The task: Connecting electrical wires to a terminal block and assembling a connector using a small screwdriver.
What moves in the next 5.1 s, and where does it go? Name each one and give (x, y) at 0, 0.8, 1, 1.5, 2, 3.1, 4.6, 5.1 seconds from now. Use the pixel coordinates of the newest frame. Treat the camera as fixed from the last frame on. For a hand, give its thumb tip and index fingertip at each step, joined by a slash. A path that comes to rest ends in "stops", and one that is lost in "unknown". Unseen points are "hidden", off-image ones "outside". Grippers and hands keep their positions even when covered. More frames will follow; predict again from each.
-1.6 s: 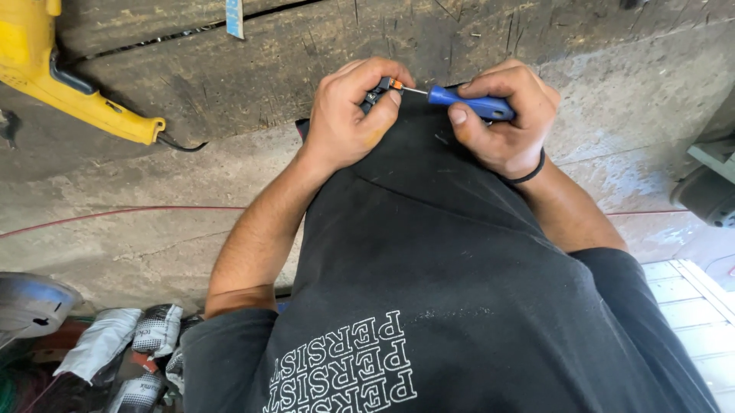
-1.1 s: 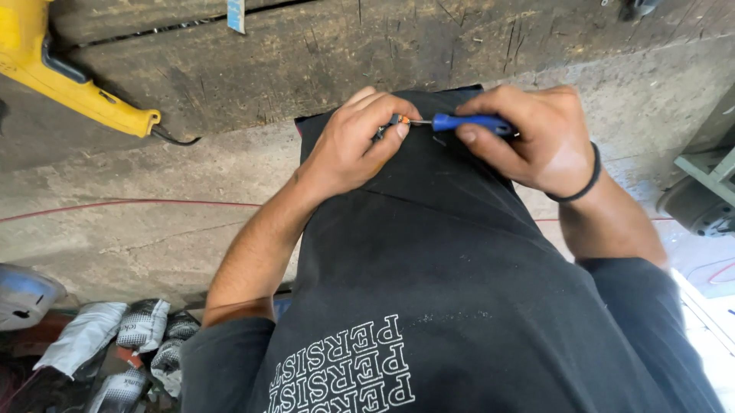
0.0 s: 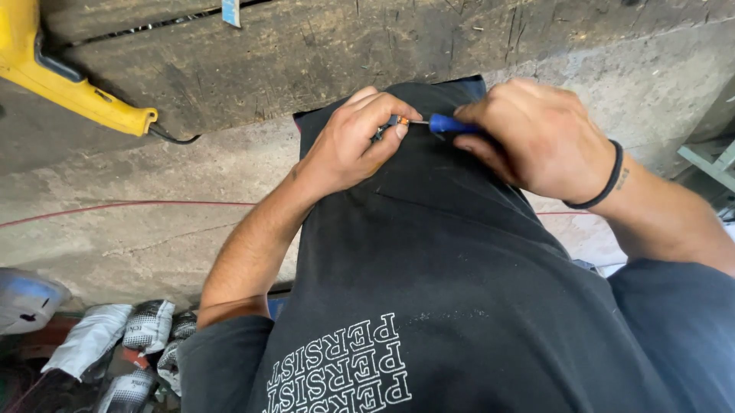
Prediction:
small blue-handled screwdriver: (459, 125) (462, 122) (462, 119) (465, 117) (463, 113) (462, 107) (459, 67) (450, 101)
black terminal block connector: (385, 126) (385, 126) (386, 125) (389, 122) (388, 122) (388, 113) (386, 103) (383, 109)
small orange connector piece: (403, 120) (403, 121) (404, 120) (406, 117) (408, 117) (410, 107) (408, 97) (404, 103)
left hand: (403, 124)/(415, 122) (403, 122)/(415, 117) (403, 122)/(416, 117) (405, 122)/(417, 117) (407, 121)/(418, 116) (409, 115)/(409, 65) (410, 101)/(419, 94) (406, 106)/(414, 100)
right hand: (461, 142)/(466, 119) (469, 137)/(480, 104) (479, 129)/(462, 122) (464, 143)/(473, 94) (469, 125)/(459, 101) (413, 115)/(420, 103) (491, 42)/(488, 10) (448, 116)/(449, 82)

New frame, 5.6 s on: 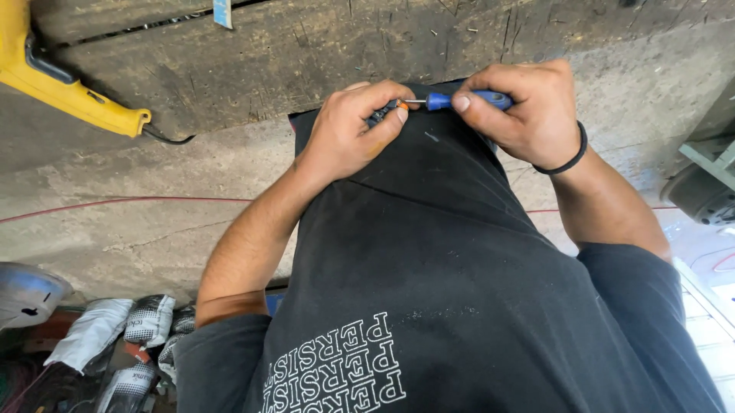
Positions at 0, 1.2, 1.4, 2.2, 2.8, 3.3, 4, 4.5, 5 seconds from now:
small blue-handled screwdriver: (456, 101) (457, 106) (454, 110) (454, 119) (457, 106) (466, 96) (459, 102) (458, 105) (456, 86)
black terminal block connector: (381, 114) (384, 115) (383, 117) (383, 119) (385, 118) (385, 117) (383, 116) (384, 116) (392, 97)
left hand: (402, 111)/(413, 104) (402, 112)/(413, 106) (402, 114)/(409, 107) (401, 117)/(410, 110) (402, 118)/(410, 111) (402, 114)/(415, 109) (402, 114)/(416, 105) (403, 115)/(416, 106) (410, 98)/(418, 90)
right hand: (455, 97)/(462, 100) (457, 103)/(466, 104) (453, 118)/(460, 99) (448, 137)/(455, 101) (468, 116)/(466, 89) (473, 98)/(475, 82) (468, 98)/(467, 93) (466, 99)/(466, 96) (463, 97)/(460, 54)

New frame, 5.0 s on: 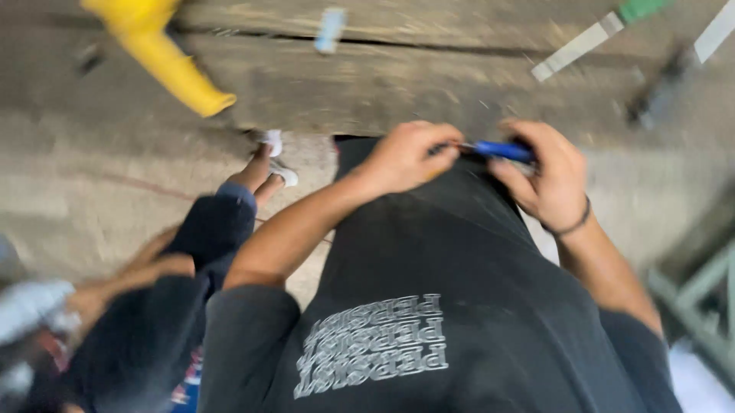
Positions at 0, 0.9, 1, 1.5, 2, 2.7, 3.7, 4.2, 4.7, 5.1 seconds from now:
small blue-handled screwdriver: (497, 150) (508, 130) (507, 124) (505, 131) (499, 135) (481, 125) (481, 124) (482, 125) (511, 98) (490, 89)
black terminal block connector: (440, 148) (449, 127) (449, 124) (444, 129) (440, 135) (439, 132) (444, 127) (440, 131) (440, 131) (432, 145)
small orange connector piece: (453, 148) (458, 134) (459, 132) hidden hidden hidden hidden hidden hidden hidden
left hand: (455, 152)/(462, 148) (455, 134)/(468, 133) (456, 131)/(469, 126) (449, 138)/(464, 133) (450, 140)/(462, 136) (444, 142)/(446, 138) (447, 139)/(447, 129) (443, 142)/(441, 133) (446, 141)/(456, 128) (443, 149)/(448, 140)
right hand: (502, 160)/(506, 128) (516, 140)/(513, 120) (511, 132)/(513, 112) (508, 143)/(517, 112) (506, 144)/(499, 136) (458, 128)/(465, 121) (461, 130)/(465, 119) (472, 130)/(476, 119) (487, 107)/(494, 99) (484, 99)/(488, 91)

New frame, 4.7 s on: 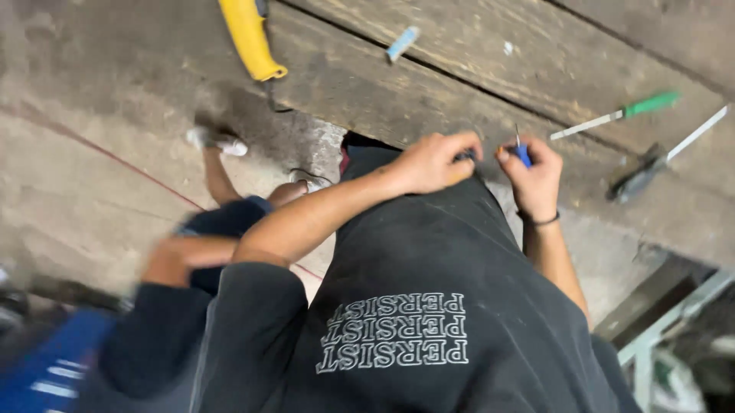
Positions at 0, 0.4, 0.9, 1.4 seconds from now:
small blue-handled screwdriver: (523, 153) (499, 144) (494, 161) (504, 158)
black terminal block connector: (465, 156) (458, 164) (452, 177) hidden
left hand: (469, 165)/(479, 158) (467, 170)/(471, 165) (461, 181)/(460, 178) (428, 180)/(430, 185)
right hand: (501, 154)/(508, 150) (493, 150)/(497, 146) (486, 163)/(491, 158) (500, 159)/(506, 149)

